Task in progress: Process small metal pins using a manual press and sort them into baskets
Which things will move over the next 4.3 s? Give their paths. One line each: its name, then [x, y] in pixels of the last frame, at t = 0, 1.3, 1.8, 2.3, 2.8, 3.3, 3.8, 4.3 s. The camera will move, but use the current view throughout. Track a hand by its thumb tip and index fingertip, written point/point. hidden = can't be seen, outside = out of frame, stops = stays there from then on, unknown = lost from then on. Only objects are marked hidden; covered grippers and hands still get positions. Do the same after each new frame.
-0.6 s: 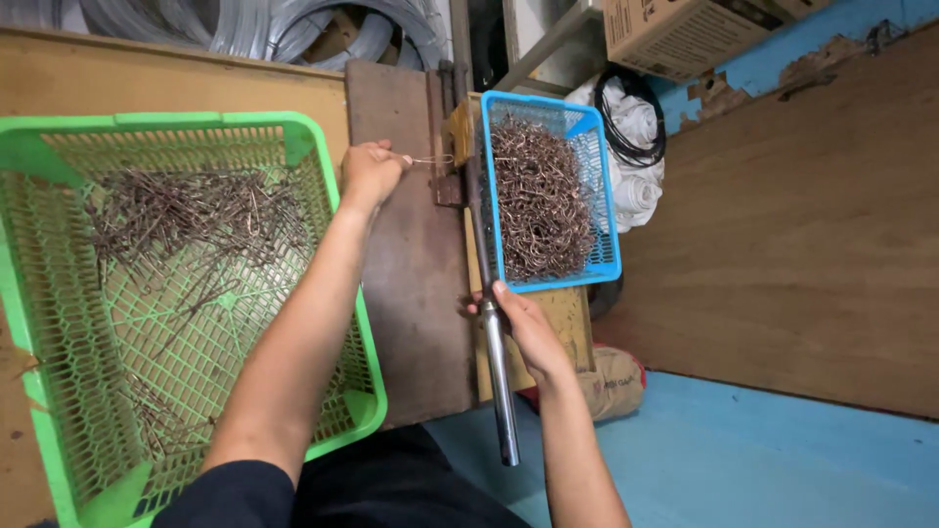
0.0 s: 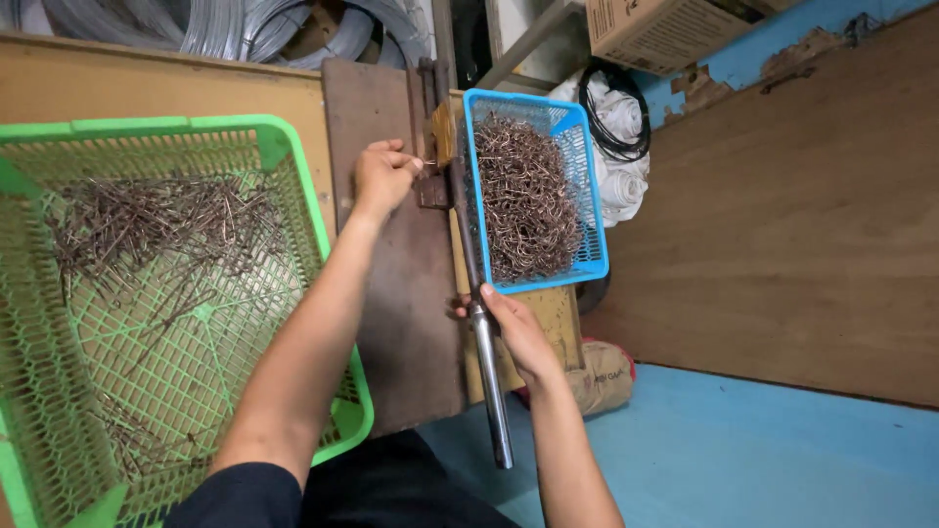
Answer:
metal press lever with chrome handle: [475, 283] [469, 275] [465, 274] [464, 270] [491, 280] [482, 282] [466, 283] [460, 297]
small copper-colored pin: [431, 163] [453, 162] [446, 163] [450, 160] [449, 167] [436, 208] [465, 248] hidden
left hand: [419, 165]/[417, 160] [441, 166]/[440, 164] [431, 162]/[435, 157] [438, 162]/[442, 155] [441, 170]/[441, 165] [420, 210]/[415, 203] [454, 255]/[447, 247] [594, 260]/[596, 254]
right hand: [482, 283]/[463, 298] [476, 279]/[465, 329] [472, 283]/[462, 332] [473, 278]/[452, 309] [527, 268]/[498, 292] [515, 274]/[493, 295] [485, 318]/[486, 310] [611, 260]/[614, 260]

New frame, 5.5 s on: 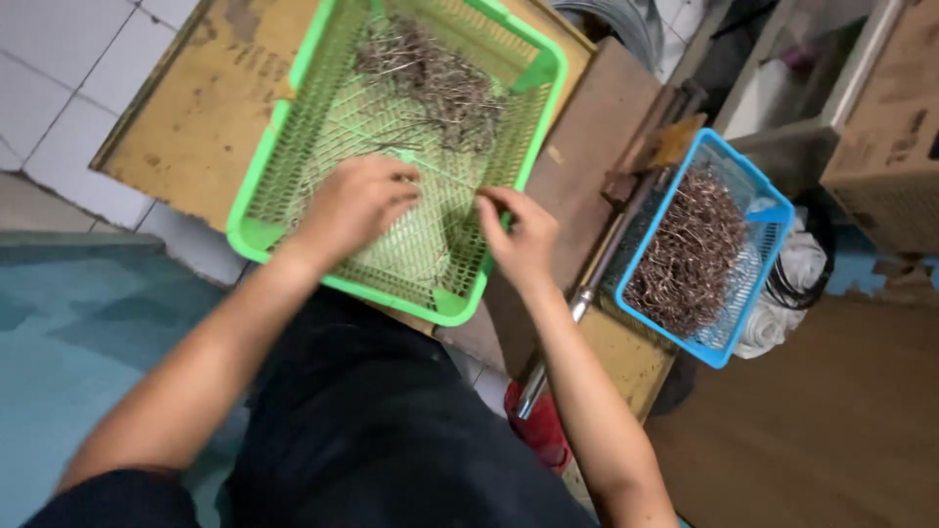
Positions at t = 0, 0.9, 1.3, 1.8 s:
small copper-colored pin: hidden hidden [447, 136] [607, 177]
left hand: [408, 204]/[413, 196] [319, 186]/[317, 183] [441, 140]/[435, 126] [596, 177]/[592, 171]
right hand: [477, 202]/[479, 192] [344, 185]/[347, 180] [458, 148]/[464, 131] [619, 209]/[613, 207]

